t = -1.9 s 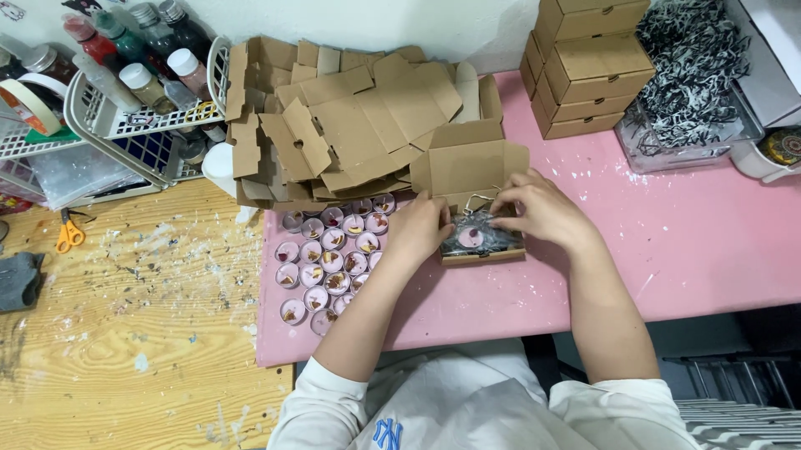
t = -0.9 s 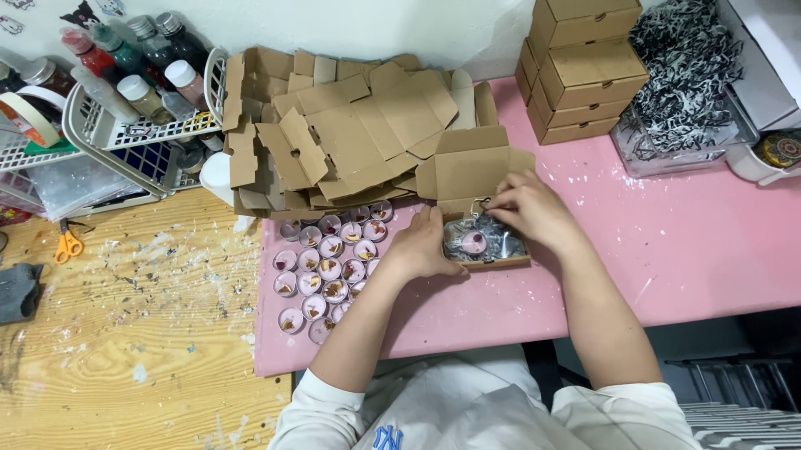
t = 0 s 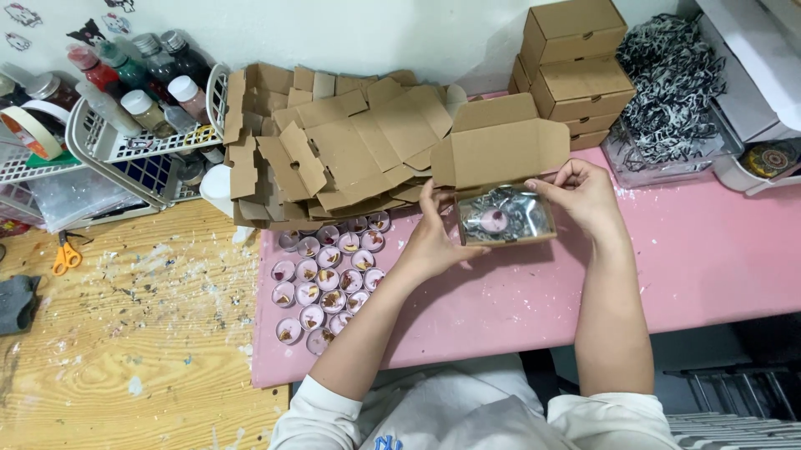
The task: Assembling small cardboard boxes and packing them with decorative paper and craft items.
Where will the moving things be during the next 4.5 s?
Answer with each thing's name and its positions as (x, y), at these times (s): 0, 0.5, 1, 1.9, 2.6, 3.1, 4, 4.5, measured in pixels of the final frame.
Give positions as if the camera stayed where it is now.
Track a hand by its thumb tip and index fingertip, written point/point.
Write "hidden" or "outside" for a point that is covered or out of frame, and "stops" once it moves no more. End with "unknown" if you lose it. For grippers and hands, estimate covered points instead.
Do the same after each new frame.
small brown cardboard box: (503, 206) (478, 176) (480, 179) (455, 177) (472, 164) (524, 125) (607, 55) (607, 53)
pink candle in clear bag: (498, 219) (469, 187) (474, 194) hidden hidden hidden hidden hidden
left hand: (484, 250)/(429, 178) (461, 210)/(420, 158) (461, 213)/(421, 166) (420, 185)/(418, 164) (460, 202)/(421, 161) (491, 172)/(476, 136) (570, 122)/(561, 57) (447, 132)/(445, 119)
right hand: (534, 188)/(546, 183) (505, 194)/(512, 149) (537, 178)/(518, 147) (499, 179)/(491, 164) (523, 156)/(521, 158) (560, 135)/(565, 124) (641, 51)/(651, 46) (507, 156)/(516, 119)

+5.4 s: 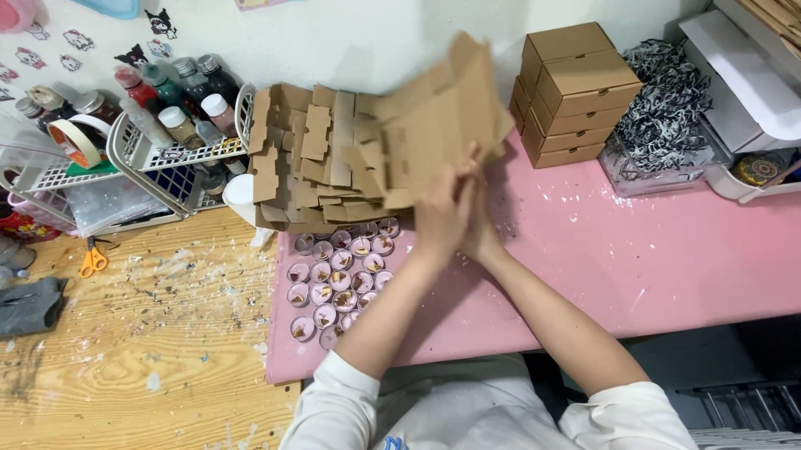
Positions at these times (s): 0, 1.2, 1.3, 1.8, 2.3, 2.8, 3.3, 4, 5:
small brown cardboard box: (441, 125) (503, 190) (505, 191) (493, 196) (483, 185) (484, 186) (467, 165) (467, 167) (488, 203)
left hand: (474, 176)/(470, 168) (461, 248)/(432, 148) (470, 251)/(452, 160) (481, 261)/(465, 171) (460, 211)/(428, 154) (461, 223)/(437, 156) (451, 201)/(434, 173) (439, 204)/(424, 177) (456, 197)/(454, 183)
right hand: (434, 196)/(448, 162) (511, 190)/(518, 169) (516, 181)/(536, 159) (521, 179)/(522, 174) (564, 205)/(535, 145) (512, 207)/(523, 150) (524, 189)/(513, 145) (483, 207)/(510, 151) (523, 172)/(515, 164)

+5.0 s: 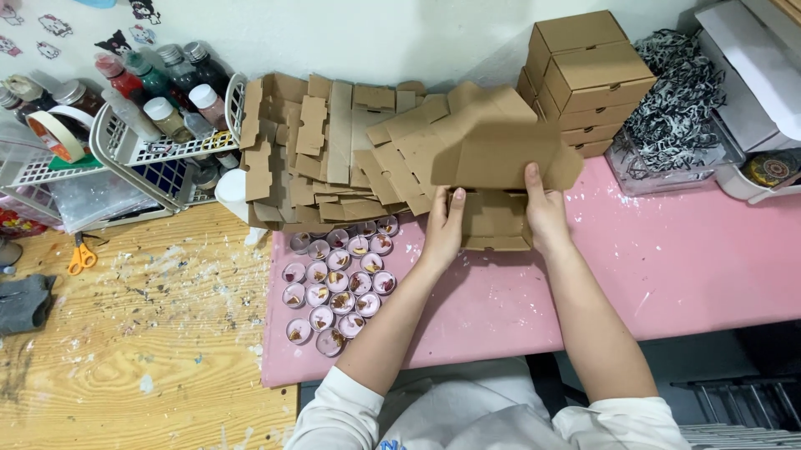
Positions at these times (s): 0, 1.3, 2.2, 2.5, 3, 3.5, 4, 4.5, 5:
small brown cardboard box: (497, 200) (488, 242) stops
bunch of black and white shredded paper: hidden hidden (606, 151) (545, 182) (482, 222) (487, 243) (483, 253) (479, 255) (499, 256)
left hand: (461, 191)/(459, 177) (470, 206)/(448, 166) (573, 209)/(564, 144) (546, 202)/(544, 171) (474, 235)/(475, 203) (474, 249)/(474, 212) (464, 262)/(470, 241) (466, 270)/(473, 246) (491, 246)/(492, 229)
right hand: (531, 165)/(522, 157) (572, 173)/(599, 164) (613, 162)/(611, 148) (557, 186)/(563, 167) (504, 231)/(496, 216) (499, 256)/(488, 226) (496, 251)/(492, 245) (489, 252)/(494, 238) (547, 201)/(542, 187)

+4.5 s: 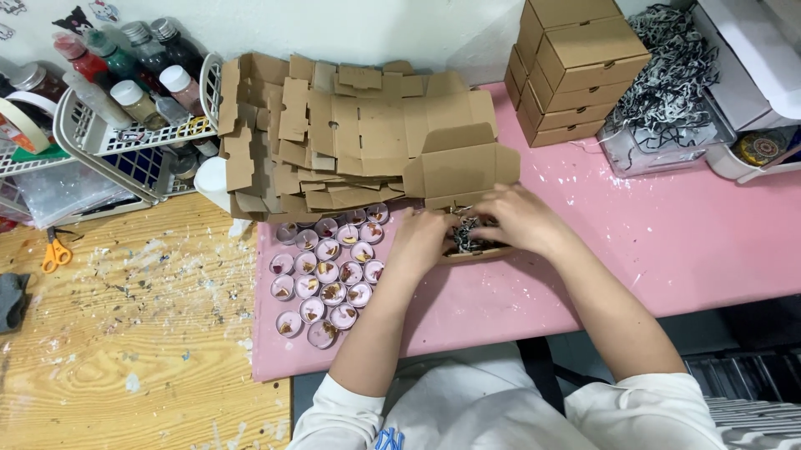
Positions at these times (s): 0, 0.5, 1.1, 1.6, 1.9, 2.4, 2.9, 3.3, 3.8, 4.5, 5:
bunch of black and white shredded paper: (467, 233) (487, 232) (489, 221) (495, 227) (493, 230) (458, 239) stops
small clear plastic bag: hidden hidden hidden (656, 126) (649, 135) (483, 211) (460, 255) (456, 260) (467, 258) (401, 146) (386, 144)
left hand: (454, 249)/(461, 224) (478, 223)/(480, 205) (497, 240)/(482, 244) (489, 234)/(477, 228) (486, 231)/(476, 225) (452, 191)/(432, 146) (450, 222)/(443, 214) (448, 221)/(449, 214) (455, 223)/(458, 217) (382, 152)/(389, 149) (375, 163)/(374, 154)
right hand: (476, 229)/(481, 215) (535, 175)/(529, 161) (629, 157)/(666, 134) (654, 129)/(670, 113) (656, 135)/(656, 141) (485, 198)/(481, 194) (471, 221)/(459, 193) (468, 220)/(459, 191) (471, 215)/(487, 220) (441, 215)/(453, 204) (386, 292)/(391, 258)

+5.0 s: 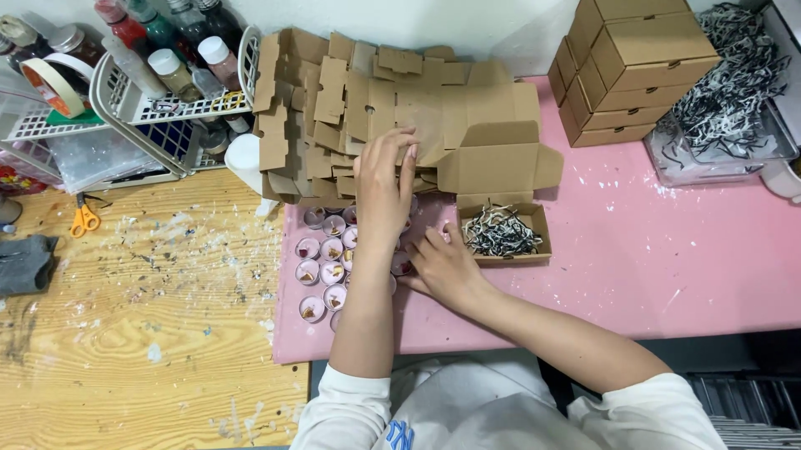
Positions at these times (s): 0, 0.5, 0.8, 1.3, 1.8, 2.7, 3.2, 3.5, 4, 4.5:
small clear plastic bag: (425, 132) (427, 135) (431, 148) (477, 232) (485, 239) (487, 202) (497, 176) (497, 182) (500, 227) (498, 239)
pink tealight candle: (402, 262) (434, 232) (486, 186) (525, 159) (494, 189) (490, 199) (508, 187) (508, 192) (508, 229) (502, 243)
left hand: (412, 151)/(412, 141) (409, 149)/(408, 141) (394, 142)/(397, 139) (475, 211)/(477, 203) (484, 222)/(489, 214) (480, 192)/(485, 182) (468, 176)/(458, 152) (465, 174)/(464, 172) (471, 208)/(464, 208) (469, 228)/(456, 222)
right hand: (407, 283)/(415, 249) (435, 255)/(428, 216) (484, 206)/(495, 170) (527, 179)/(536, 139) (510, 203)/(504, 174) (505, 221)/(497, 202) (530, 172)/(531, 157) (530, 170)/(537, 149) (528, 216)/(525, 211) (517, 234)/(520, 224)

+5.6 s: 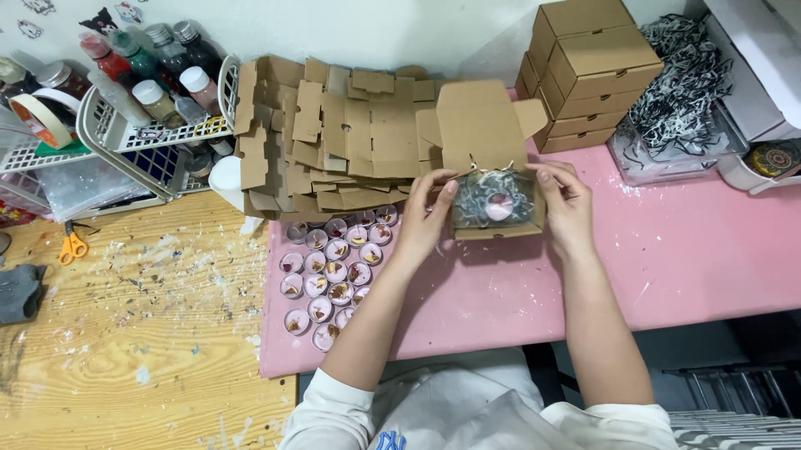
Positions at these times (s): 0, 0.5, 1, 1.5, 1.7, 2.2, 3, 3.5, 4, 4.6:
small brown cardboard box: (494, 194) (488, 206) (476, 194) (487, 188) (486, 181) (487, 186) (479, 184) (479, 182) (562, 176) (508, 183)
flat cardboard box blank: (408, 135) (408, 135) (408, 135) (408, 135) (408, 135) (408, 135) (408, 135) (408, 135) (406, 129) (365, 119)
bunch of black and white shredded paper: (484, 200) (476, 211) (463, 202) (474, 201) (472, 194) (479, 198) hidden hidden hidden hidden
small clear plastic bag: (493, 202) (485, 211) (473, 202) (484, 198) (481, 193) (485, 197) hidden hidden hidden hidden
pink tealight candle: (498, 206) (488, 211) (477, 204) (489, 201) (487, 194) hidden hidden hidden hidden hidden
left hand: (457, 188)/(455, 178) (438, 182)/(430, 168) (424, 182)/(431, 171) (488, 238)/(441, 162) (486, 229)/(418, 152) (467, 211)/(434, 158) (448, 187)/(442, 159) (450, 199)/(452, 173) (475, 186)/(469, 149) (424, 147)/(430, 121)
right hand: (539, 172)/(529, 167) (522, 182)/(526, 160) (506, 194)/(510, 160) (526, 186)/(531, 154) (516, 190)/(525, 154) (505, 206)/(524, 158) (508, 199)/(514, 166) (514, 196)/(513, 170) (612, 165)/(605, 158) (476, 202)/(501, 180)

